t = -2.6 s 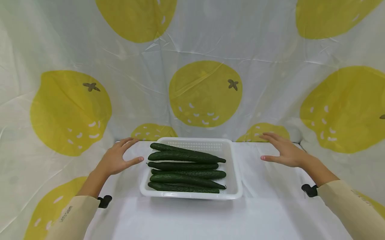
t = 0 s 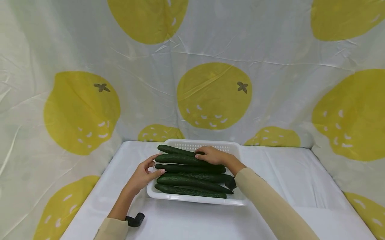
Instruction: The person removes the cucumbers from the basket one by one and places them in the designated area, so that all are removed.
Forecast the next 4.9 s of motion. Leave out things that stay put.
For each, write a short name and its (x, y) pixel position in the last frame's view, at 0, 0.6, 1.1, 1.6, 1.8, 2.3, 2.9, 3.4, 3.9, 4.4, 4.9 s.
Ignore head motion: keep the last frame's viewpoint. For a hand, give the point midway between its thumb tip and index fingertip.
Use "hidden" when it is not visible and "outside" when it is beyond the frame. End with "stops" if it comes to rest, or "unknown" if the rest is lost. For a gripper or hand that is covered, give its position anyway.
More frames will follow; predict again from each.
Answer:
dark green cucumber: (193, 154) (193, 154) (194, 152) (203, 145) (210, 145) (234, 145) (266, 149) (282, 157) (280, 163) (278, 165) (277, 162)
right hand: (191, 155) (189, 155) (189, 152) (200, 145) (206, 144) (231, 145) (262, 149) (277, 156) (275, 163) (273, 164) (272, 161)

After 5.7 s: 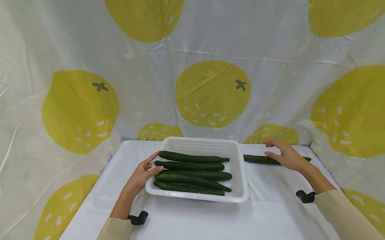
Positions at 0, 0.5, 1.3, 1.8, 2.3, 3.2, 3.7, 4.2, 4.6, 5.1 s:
dark green cucumber: (192, 159) (192, 159) (192, 159) (192, 159) (192, 159) (193, 159) (193, 156) (194, 155) (197, 152) (209, 148)
right hand: (262, 148) (245, 142) (210, 141) (196, 145) (190, 151) (190, 160) (190, 158) (191, 156) (193, 153) (206, 148)

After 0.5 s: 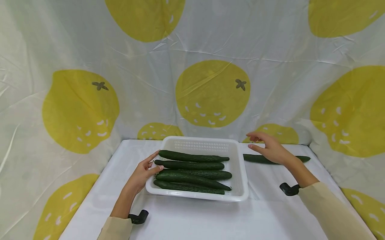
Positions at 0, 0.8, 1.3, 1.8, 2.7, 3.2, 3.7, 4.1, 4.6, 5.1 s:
dark green cucumber: (192, 158) (192, 158) (192, 158) (192, 158) (193, 158) (193, 156) (194, 154) (197, 151) (209, 147) (226, 147)
right hand: (245, 142) (210, 140) (196, 144) (190, 151) (190, 159) (190, 157) (191, 155) (193, 152) (206, 148) (222, 147)

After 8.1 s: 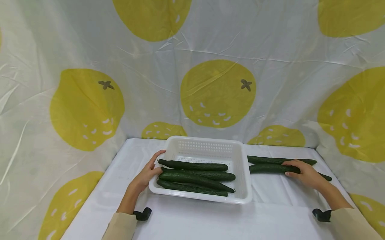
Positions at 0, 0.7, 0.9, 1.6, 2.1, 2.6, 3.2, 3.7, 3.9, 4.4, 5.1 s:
dark green cucumber: (193, 167) (193, 167) (193, 167) (193, 167) (193, 167) (193, 167) (193, 167) (193, 167) (193, 167) (192, 165) (190, 159)
right hand: (280, 170) (279, 168) (277, 163) (251, 150) (224, 148) (206, 147) (196, 154) (195, 161) (195, 165) (195, 167) (195, 159)

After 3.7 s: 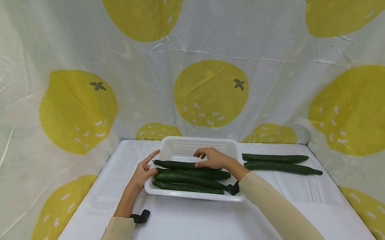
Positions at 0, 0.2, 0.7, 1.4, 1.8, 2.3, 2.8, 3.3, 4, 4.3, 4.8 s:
dark green cucumber: (188, 165) (188, 165) (187, 165) (185, 158) (188, 150) (205, 146) (232, 151) (258, 157) (276, 166) (275, 172) (276, 173)
right hand: (190, 161) (191, 164) (191, 167) (190, 159) (196, 150) (217, 147) (242, 152) (269, 159) (289, 170) (285, 173) (279, 175)

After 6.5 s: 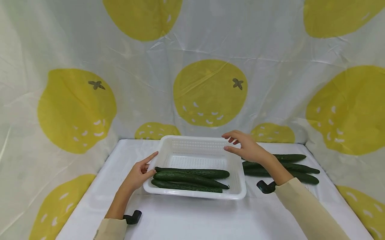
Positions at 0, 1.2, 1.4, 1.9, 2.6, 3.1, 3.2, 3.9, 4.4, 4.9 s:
dark green cucumber: (194, 173) (194, 173) (194, 173) (193, 172) (193, 168) (189, 160) (190, 159) (199, 153) (218, 156) (242, 159)
right hand: (219, 144) (187, 167) (187, 170) (191, 173) (193, 170) (193, 160) (194, 159) (206, 154) (226, 156) (249, 161)

